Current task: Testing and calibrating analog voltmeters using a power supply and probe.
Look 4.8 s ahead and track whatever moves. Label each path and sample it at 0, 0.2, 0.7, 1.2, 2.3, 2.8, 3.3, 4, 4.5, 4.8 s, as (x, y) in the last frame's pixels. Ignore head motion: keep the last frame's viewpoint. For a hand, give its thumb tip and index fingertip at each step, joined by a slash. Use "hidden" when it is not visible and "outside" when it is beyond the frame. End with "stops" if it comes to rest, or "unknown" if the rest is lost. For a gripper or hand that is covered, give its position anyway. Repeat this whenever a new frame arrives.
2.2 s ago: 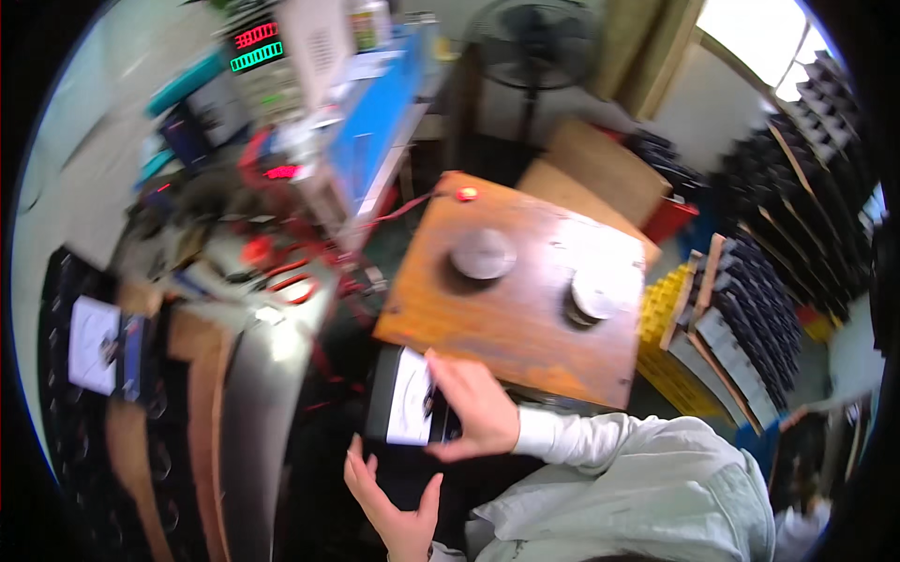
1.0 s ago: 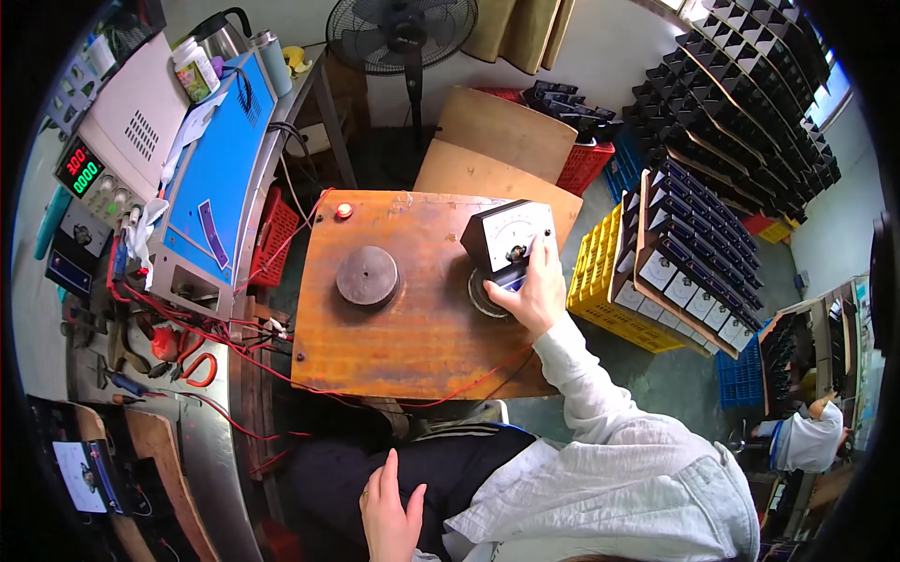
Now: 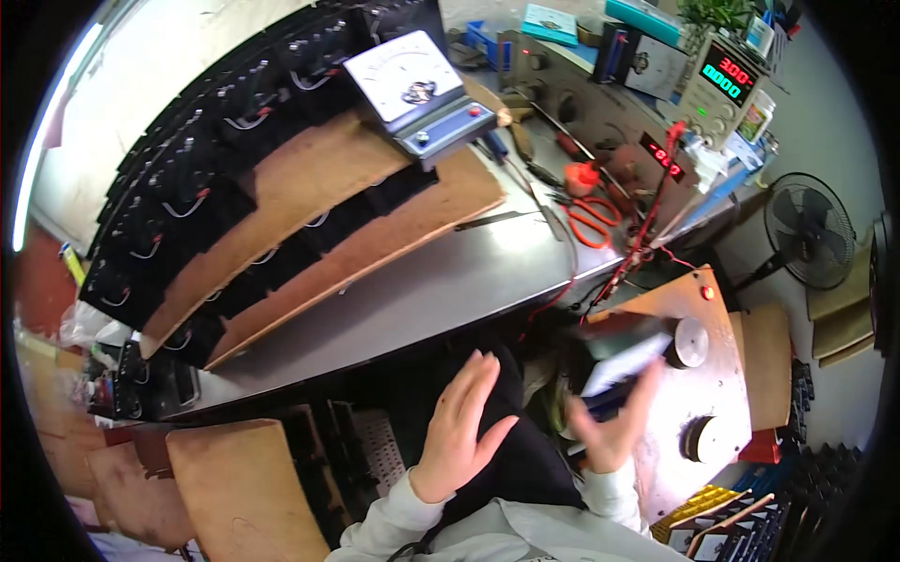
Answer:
analog voltmeter with blue panel: (616, 365) (448, 320) (433, 304) (489, 343) (726, 422) (726, 421) (726, 424) (447, 319) (437, 312) (435, 316)
left hand: (509, 418)/(491, 362) (455, 356)/(395, 281) (436, 335)/(381, 264) (484, 384)/(454, 324) (542, 461)/(554, 442) (536, 460)/(547, 436) (518, 458)/(531, 427) (457, 359)/(391, 280) (435, 346)/(380, 266) (432, 348)/(376, 267)
right hand: (579, 403)/(655, 361) (450, 381)/(513, 303) (483, 374)/(505, 344) (464, 403)/(538, 322) (694, 422)/(741, 442) (694, 423)/(741, 439) (694, 428)/(736, 436) (448, 376)/(504, 295) (483, 382)/(509, 353) (489, 378)/(506, 366)

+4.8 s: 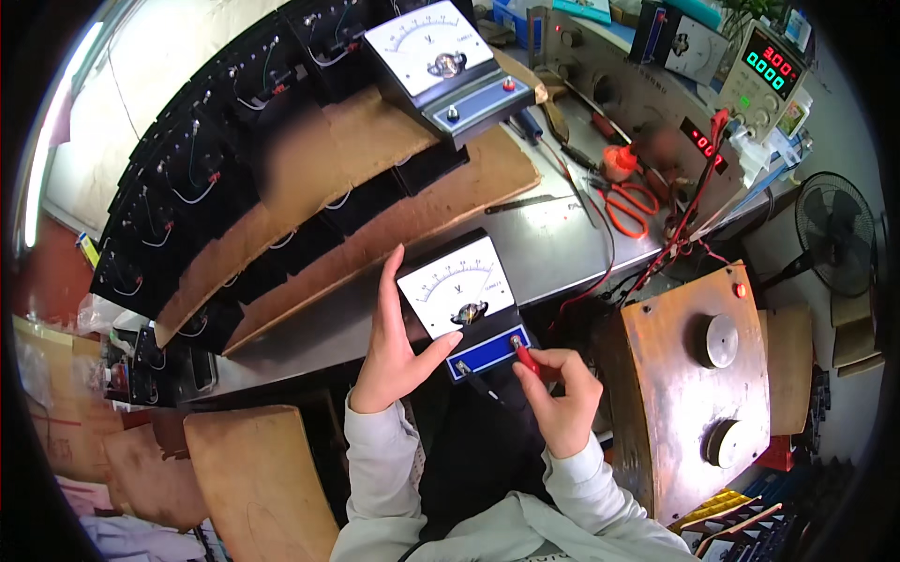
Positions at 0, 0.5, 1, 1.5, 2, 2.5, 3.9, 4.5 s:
analog voltmeter with blue panel: (461, 302) (450, 305) (622, 373) (758, 432) (640, 336) (467, 285) (746, 319) (733, 320)
left hand: (456, 336)/(399, 249) (449, 341)/(384, 251) (581, 424)/(583, 356) (559, 414)/(575, 374) (517, 400)/(484, 351) (466, 328)/(397, 243) (398, 286)/(348, 261) (428, 374)/(418, 382)
right hand: (515, 370)/(534, 358) (457, 369)/(528, 288) (589, 415)/(675, 372) (739, 435)/(758, 442) (605, 381)/(681, 330) (522, 352)/(542, 312) (720, 327)/(752, 334) (690, 342)/(749, 335)

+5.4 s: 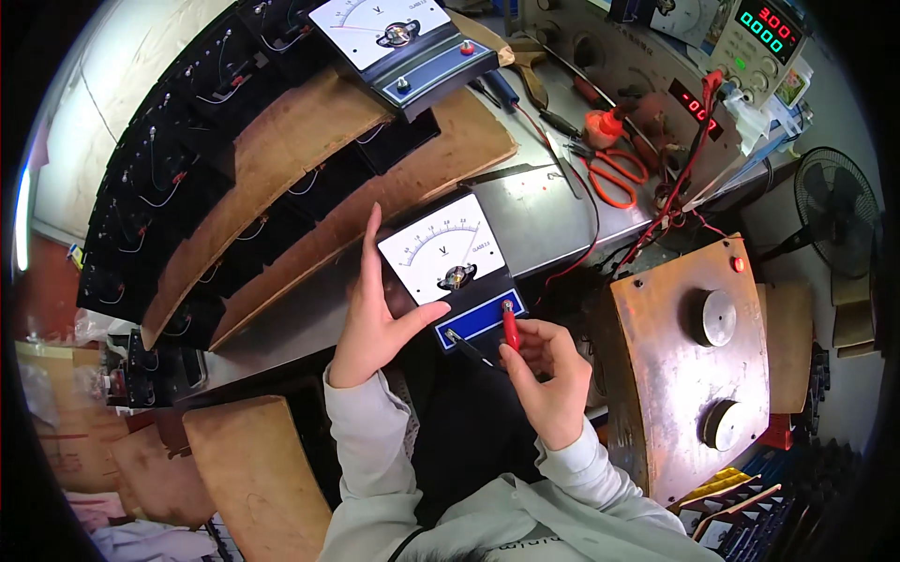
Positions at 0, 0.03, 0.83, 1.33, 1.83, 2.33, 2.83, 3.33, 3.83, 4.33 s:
analog voltmeter with blue panel: (449, 267) (449, 268) (451, 272) (736, 376) (713, 345) (434, 281) (430, 281) (439, 276) (279, 417) outside
red alligator clip lead: (509, 326) (510, 327) hidden hidden hidden (497, 334) (499, 334) (507, 324) (480, 418) (477, 357)
left hand: (446, 305)/(375, 207) (446, 306)/(376, 206) (443, 310)/(374, 215) (495, 381)/(489, 331) (473, 376)/(467, 342) (434, 316)/(366, 230) (434, 317)/(359, 231) (438, 317)/(365, 236) (310, 442)/(239, 435) outside
right hand: (503, 349)/(521, 325) (503, 349)/(521, 325) (465, 357)/(522, 278) (695, 398)/(755, 390) (663, 377)/(730, 360) (478, 339)/(525, 272) (491, 351)/(509, 331) (499, 333)/(516, 330) (466, 424)/(470, 411) (457, 366)/(473, 360)

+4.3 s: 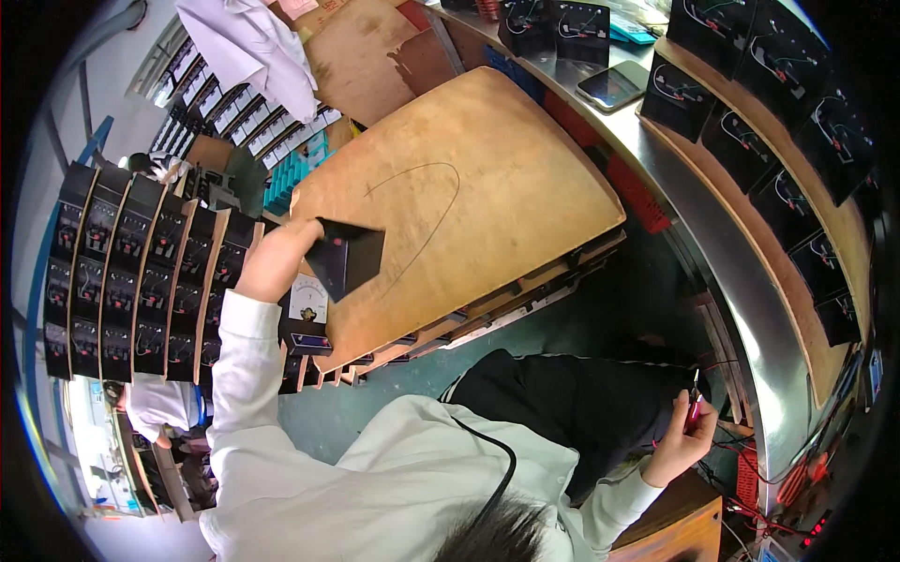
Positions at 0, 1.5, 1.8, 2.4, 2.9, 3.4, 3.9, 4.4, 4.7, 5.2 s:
analog voltmeter with blue panel: hidden hidden (793, 382) (774, 378) (778, 374) (771, 398) outside outside outside (757, 397)
red alligator clip lead: (692, 409) (647, 476) (672, 474) (718, 435) (737, 434) hidden hidden hidden hidden hidden
right hand: (684, 392)/(686, 404) (646, 465)/(654, 474) (670, 459)/(676, 470) (712, 423)/(721, 434) (729, 430)/(735, 440) (711, 401)/(770, 435) outside outside outside (702, 407)/(768, 446)

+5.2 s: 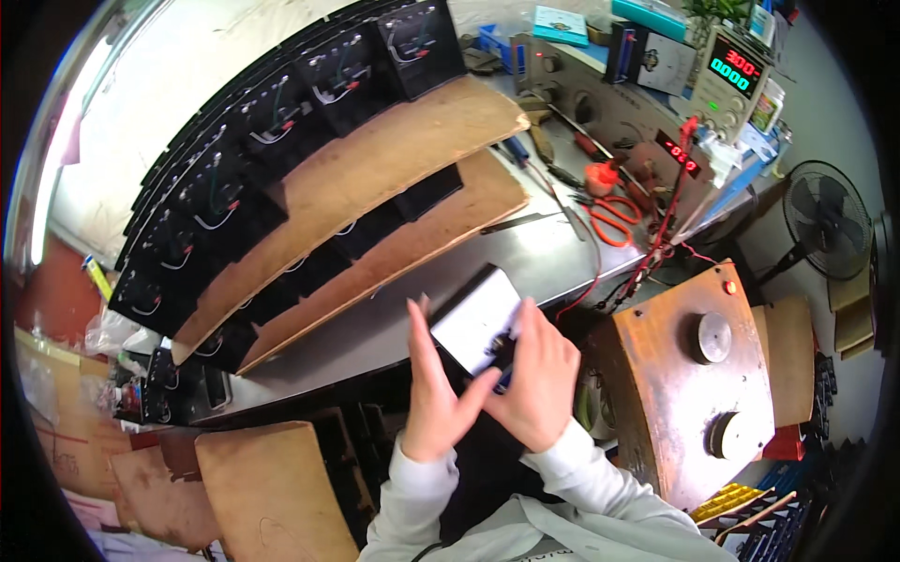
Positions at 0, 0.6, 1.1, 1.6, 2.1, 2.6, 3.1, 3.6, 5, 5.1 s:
analog voltmeter with blue panel: (480, 326) (449, 310) (447, 308) (469, 318) outside outside hidden hidden hidden hidden
analog voltmeter with blue panel: (232, 194) (232, 194) (232, 194) (232, 194) (232, 194) (232, 194) (219, 203) (262, 204) (473, 313) (471, 311)
analog voltmeter with blue panel: (176, 242) (176, 242) (176, 242) (176, 242) (176, 242) (176, 242) (179, 254) (350, 142) stops
red alligator clip lead: hidden (509, 355) (515, 353) (566, 378) (517, 415) (524, 402) (532, 439) (543, 406) (525, 377) (536, 377)
black alligator clip lead: hidden (469, 381) (469, 379) (498, 386) hidden hidden hidden hidden (481, 381) (480, 381)
left hand: (488, 367)/(422, 304) (448, 342)/(391, 266) (448, 342)/(379, 263) (460, 354)/(402, 296) outside outside/(216, 542) (181, 208)/(171, 190) (350, 236)/(331, 203) (459, 339)/(404, 258) (457, 340)/(403, 259)
right hand: (487, 382)/(543, 301) (503, 371)/(522, 349) (508, 364)/(522, 348) (548, 391)/(554, 374) (501, 422)/(506, 413) (516, 409)/(522, 400) (523, 439)/(529, 429) (535, 416)/(543, 403) (505, 392)/(525, 374) (521, 383)/(538, 370)

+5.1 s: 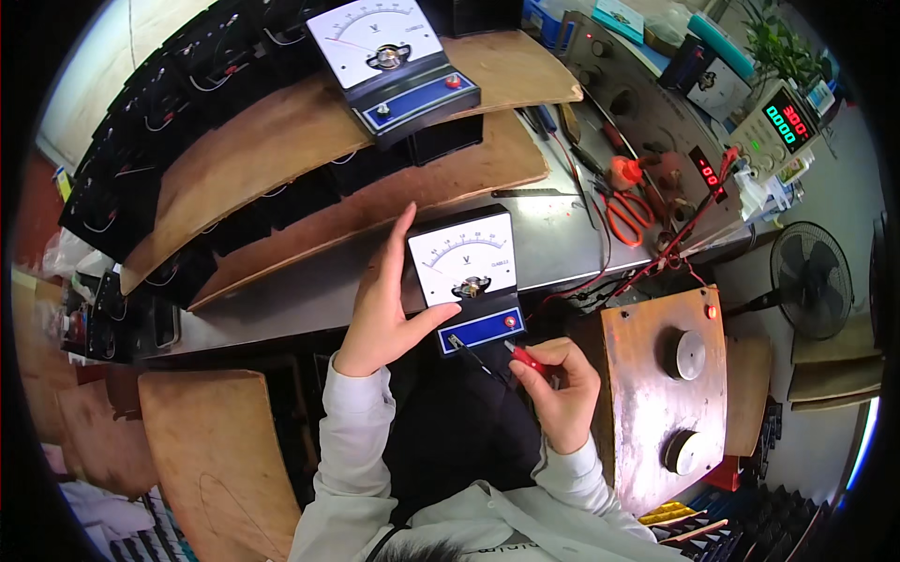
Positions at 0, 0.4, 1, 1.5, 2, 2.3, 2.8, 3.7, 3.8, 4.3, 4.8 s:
analog voltmeter with blue panel: (468, 277) (465, 275) (491, 306) (694, 440) (693, 435) (692, 436) (702, 394) (670, 324) (543, 314) (459, 269) (462, 270)
red alligator clip lead: (527, 360) (525, 334) hidden hidden hidden hidden hidden hidden hidden (523, 326) (518, 336)
left hand: (449, 306)/(410, 205) (456, 307)/(413, 209) (486, 348)/(469, 267) (556, 432)/(580, 403) (544, 444)/(563, 424) (536, 444)/(556, 423) (505, 433)/(521, 411) (480, 402)/(474, 357) (481, 377)/(442, 319) (461, 302)/(397, 201) (455, 298)/(407, 190)
right hand: (511, 363)/(531, 352) (515, 341)/(532, 330) (466, 371)/(557, 297) (672, 438)/(712, 461) (673, 433)/(713, 460) (672, 435)/(712, 461) (682, 399)/(729, 417) (623, 341)/(698, 335) (533, 356)/(613, 303) (514, 333)/(544, 297) (507, 345)/(524, 328)

